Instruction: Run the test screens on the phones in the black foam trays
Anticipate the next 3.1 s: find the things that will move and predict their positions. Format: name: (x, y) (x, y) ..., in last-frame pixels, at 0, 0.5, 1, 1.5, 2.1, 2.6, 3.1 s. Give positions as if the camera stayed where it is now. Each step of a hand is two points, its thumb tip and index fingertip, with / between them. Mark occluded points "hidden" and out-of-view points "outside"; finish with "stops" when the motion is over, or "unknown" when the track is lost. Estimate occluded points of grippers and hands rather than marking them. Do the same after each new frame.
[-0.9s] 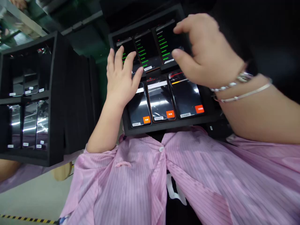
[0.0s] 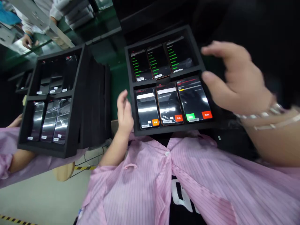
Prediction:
black foam tray of six phones with test screens: (165, 80) (171, 74) (168, 81) (166, 81) (168, 80) (169, 76) (170, 82)
left hand: (127, 103)/(126, 90) (127, 117)/(128, 100) (145, 126)/(136, 107) (150, 126)/(143, 115) (150, 139)/(131, 113) (149, 135)/(135, 111) (169, 146)/(166, 121)
right hand: (203, 79)/(203, 52) (236, 100)/(226, 81) (204, 126)/(198, 111) (175, 132)/(170, 115) (224, 109)/(227, 86) (246, 102)/(237, 80) (232, 117)/(260, 79)

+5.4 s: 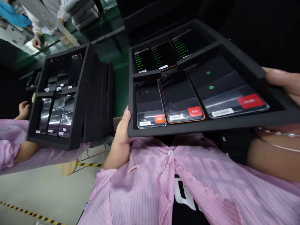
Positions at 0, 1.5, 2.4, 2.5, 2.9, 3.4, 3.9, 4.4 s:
black foam tray of six phones with test screens: (174, 70) (168, 76) (166, 80) stops
left hand: (126, 111)/(136, 103) (137, 117)/(137, 100) (143, 57)/(137, 58) (144, 53)/(138, 55) (144, 66)/(135, 60) (149, 66)/(137, 58) (148, 65)/(136, 53) (144, 54)/(135, 46)
right hand: (258, 76)/(232, 73) (215, 97)/(212, 84) (160, 60)/(166, 55) (160, 55)/(165, 51) (165, 61)/(157, 55) (164, 57)/(156, 55) (190, 34)/(180, 37) (190, 28)/(183, 21)

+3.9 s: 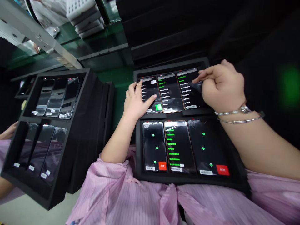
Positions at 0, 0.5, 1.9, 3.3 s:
left hand: (156, 96)/(143, 81) (153, 86)/(143, 75) (140, 83)/(138, 77) (139, 95)/(145, 90)
right hand: (209, 78)/(198, 80) (208, 70)/(200, 61) (176, 59)/(177, 62) (180, 88)/(172, 93)

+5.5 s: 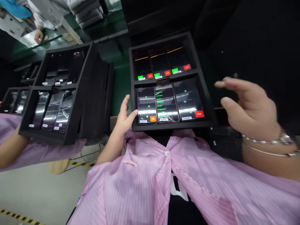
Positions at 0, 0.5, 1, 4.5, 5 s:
black foam tray of six phones with test screens: (165, 80) (166, 80) (167, 72) (162, 82) (162, 82)
left hand: (137, 110)/(130, 95) (136, 111)/(131, 99) (139, 109)/(133, 88) (141, 89)/(140, 82) (138, 86)/(137, 82)
right hand: (214, 104)/(218, 83) (203, 100)/(202, 90) (209, 98)/(204, 88) unknown

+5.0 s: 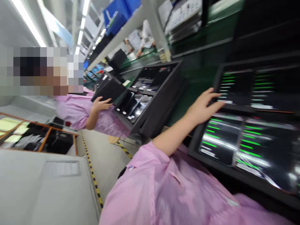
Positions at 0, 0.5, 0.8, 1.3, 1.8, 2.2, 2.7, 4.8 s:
black foam tray of six phones with test screens: (260, 116) (260, 116) (260, 116) (260, 116) (260, 116) (260, 116) (260, 116) outside
left hand: (222, 102)/(221, 96) (212, 113)/(213, 103) (222, 113)/(219, 95) (239, 91)/(228, 77) (239, 87)/(226, 75) (240, 87)/(228, 75) (228, 119)/(227, 94) (189, 146)/(201, 132)

